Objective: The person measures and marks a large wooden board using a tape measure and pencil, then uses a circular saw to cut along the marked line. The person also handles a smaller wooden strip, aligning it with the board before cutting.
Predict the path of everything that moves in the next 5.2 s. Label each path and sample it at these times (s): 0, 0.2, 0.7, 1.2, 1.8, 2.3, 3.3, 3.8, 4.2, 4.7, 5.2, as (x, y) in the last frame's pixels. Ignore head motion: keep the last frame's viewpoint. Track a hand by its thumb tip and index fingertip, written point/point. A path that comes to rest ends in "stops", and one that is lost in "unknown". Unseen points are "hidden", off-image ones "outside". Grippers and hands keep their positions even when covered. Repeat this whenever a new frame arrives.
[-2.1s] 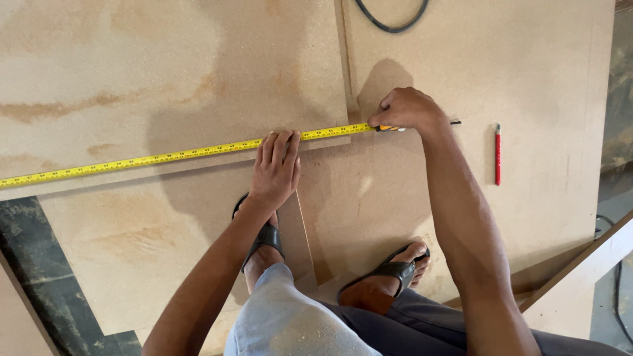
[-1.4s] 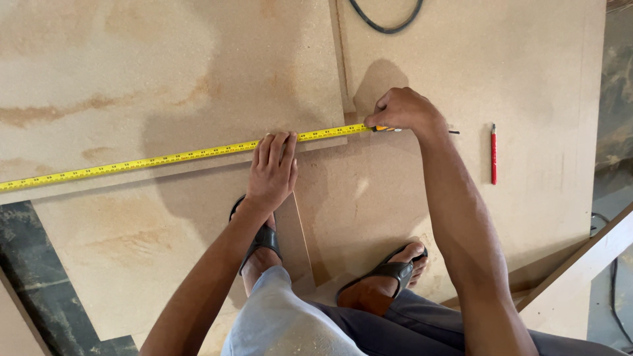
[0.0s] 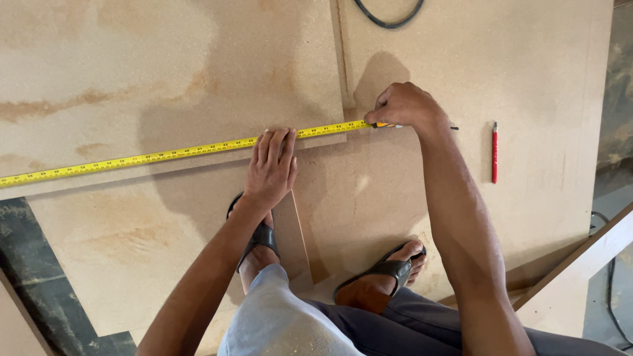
yellow and black tape measure: (381, 124) (380, 124) (380, 124) (396, 115) (445, 128) (319, 125) (247, 120) (302, 86) (325, 44) (342, 42) (343, 48)
left hand: (294, 158)/(291, 130) (294, 158)/(291, 131) (294, 157)/(292, 130) (270, 155)/(276, 140) (0, 163)/(19, 145) (16, 67)/(47, 56) outside (29, 201)/(44, 204) (220, 142)/(195, 112) (221, 140)/(204, 110) (222, 143)/(204, 110)
right hand: (370, 124)/(382, 123) (370, 124)/(381, 122) (370, 125)/(380, 120) (387, 120)/(386, 113) (468, 95)/(460, 69) (346, 111)/(344, 96) (248, 110)/(251, 103) (292, 86)/(301, 72) (323, 44)/(333, 23) (343, 36)/(355, 22) (343, 39)/(359, 29)

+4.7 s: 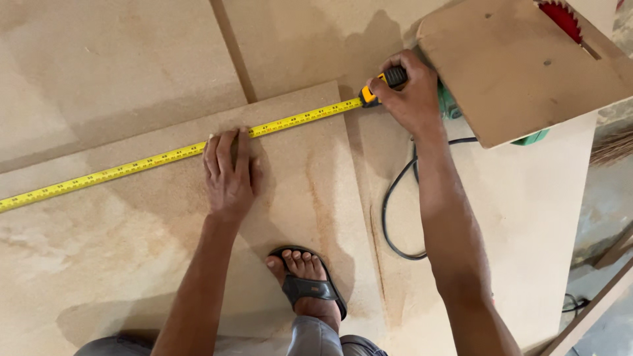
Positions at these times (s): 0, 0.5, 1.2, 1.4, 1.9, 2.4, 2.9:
yellow and black tape measure: (376, 89) (375, 92) (368, 92) (367, 92) (353, 92) (353, 93) (358, 89)
right hand: (375, 82)/(385, 73) (373, 84)/(387, 78) (368, 84)/(381, 79) (365, 82)/(378, 79) (353, 79)/(363, 72) (349, 89)/(367, 73) (356, 84)/(370, 74)

